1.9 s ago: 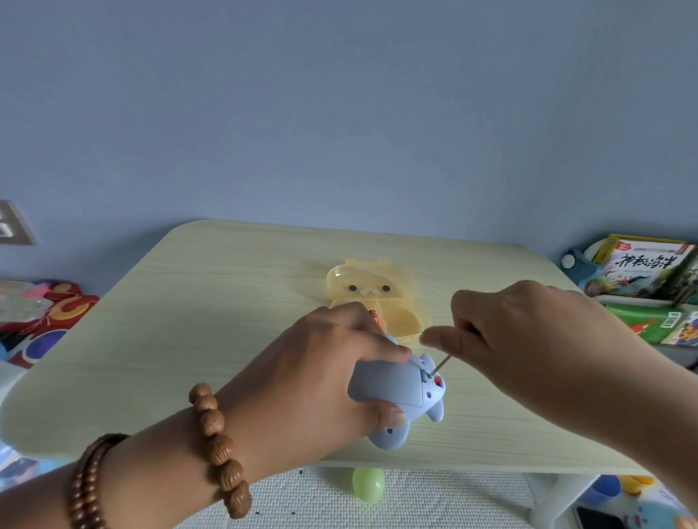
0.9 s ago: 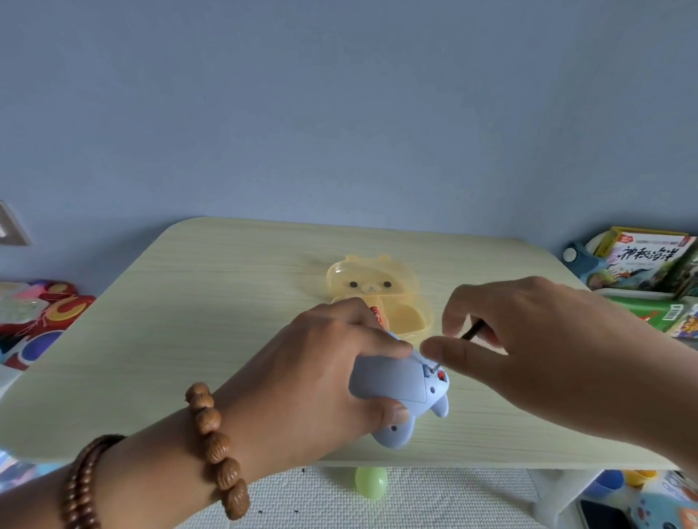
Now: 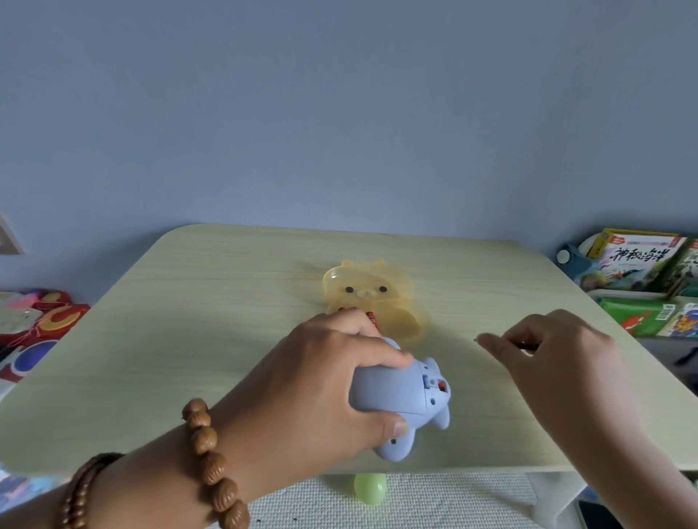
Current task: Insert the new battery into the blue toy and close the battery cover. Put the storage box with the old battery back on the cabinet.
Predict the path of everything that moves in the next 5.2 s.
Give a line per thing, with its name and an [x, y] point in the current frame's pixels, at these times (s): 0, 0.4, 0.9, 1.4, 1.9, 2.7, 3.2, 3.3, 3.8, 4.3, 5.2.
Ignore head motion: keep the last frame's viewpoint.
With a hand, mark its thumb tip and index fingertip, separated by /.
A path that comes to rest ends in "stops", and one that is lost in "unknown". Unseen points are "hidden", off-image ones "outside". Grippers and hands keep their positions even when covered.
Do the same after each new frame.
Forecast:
blue plastic animal toy: [396, 396] [396, 396] [392, 392] [385, 347] [301, 288] [244, 301] [253, 300] stops
small black-handled screwdriver: [523, 347] [492, 359] [499, 379] [499, 379] [499, 379] [499, 379] [499, 379] [499, 379] hidden hidden hidden
yellow bear-face storage box: [373, 304] [373, 304] [373, 304] [373, 304] [373, 304] [373, 304] [373, 304] [373, 304] [380, 325] [393, 363] [389, 387]
left hand: [412, 426]/[420, 353] [412, 426]/[419, 358] [415, 424]/[412, 351] [388, 425]/[393, 290] [290, 325]/[294, 250] [238, 322]/[239, 278] [237, 297]/[237, 259] [276, 294]/[272, 272] [346, 362]/[333, 364] [351, 407]/[340, 403] [362, 410]/[363, 353]
right hand: [478, 341]/[506, 360] [475, 351]/[500, 376] [439, 433]/[433, 336] [439, 342]/[406, 326] [326, 331]/[336, 276] [259, 322]/[269, 269] [390, 278]/[393, 249] [389, 280]/[393, 250] [391, 297]/[396, 270] [410, 330]/[419, 272] [414, 402]/[405, 335]

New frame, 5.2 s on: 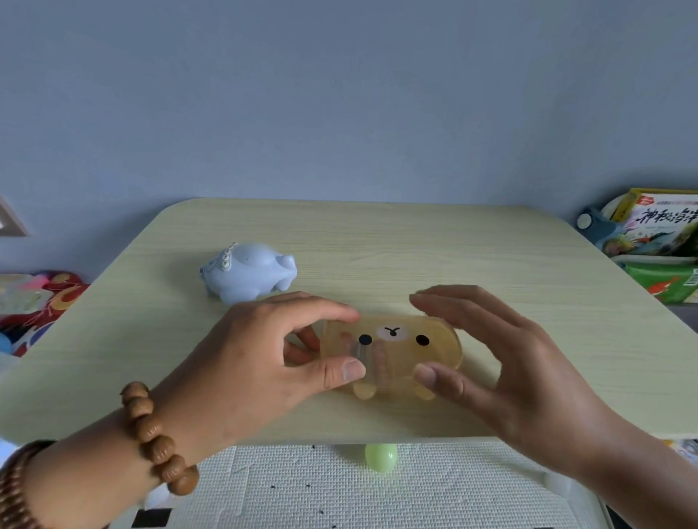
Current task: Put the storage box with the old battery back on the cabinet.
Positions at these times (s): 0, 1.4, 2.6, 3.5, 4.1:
yellow bear-face storage box: [392, 353] [392, 271] [316, 47] hidden hidden
left hand: [365, 380]/[367, 321] [389, 362]/[378, 304] [330, 274]/[326, 186] unknown
right hand: [422, 371]/[411, 302] [401, 367]/[406, 302] [452, 270]/[464, 276] unknown

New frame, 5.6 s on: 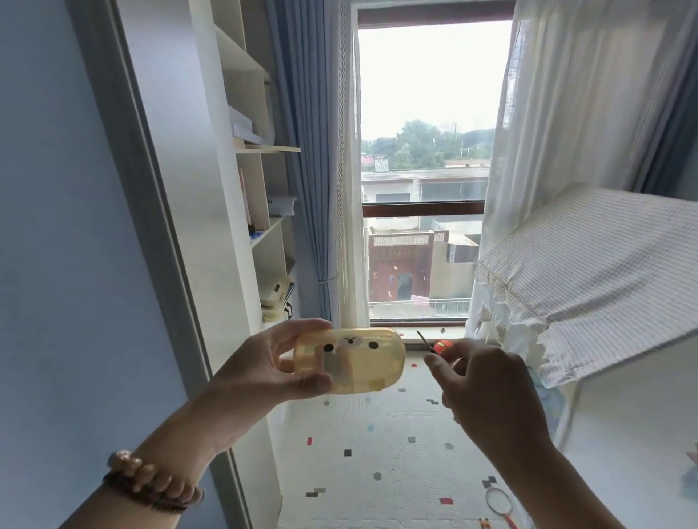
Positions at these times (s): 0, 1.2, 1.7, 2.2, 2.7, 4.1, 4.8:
small black-handled screwdriver: [431, 348] [402, 228] [392, 214] [387, 206] [359, 202] [277, 210] [276, 211]
yellow bear-face storage box: [349, 360] [370, 226] [365, 211] [365, 204] [342, 203] [281, 205] [277, 210]
left hand: [335, 391]/[330, 330] [369, 227]/[363, 219] [364, 211]/[359, 206] [366, 203]/[360, 201] [345, 203]/[335, 200] [287, 204]/[269, 206] [284, 207]/[263, 213]
right hand: [422, 352]/[433, 359] [397, 231]/[403, 235] [388, 215]/[392, 219] [385, 208]/[388, 211] [357, 204]/[361, 206] [277, 209]/[277, 211] [275, 209]/[273, 210]

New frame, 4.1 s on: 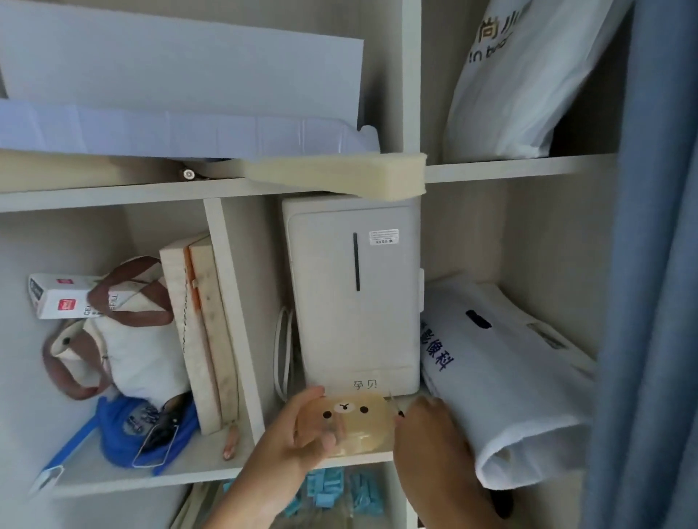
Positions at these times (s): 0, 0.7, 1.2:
yellow bear-face storage box: [347, 423] [340, 426] [343, 437]
left hand: [346, 445]/[331, 391] [341, 444]/[320, 392] [336, 457]/[309, 394]
right hand: [399, 412]/[405, 413] [391, 406]/[406, 400] [393, 410]/[408, 392]

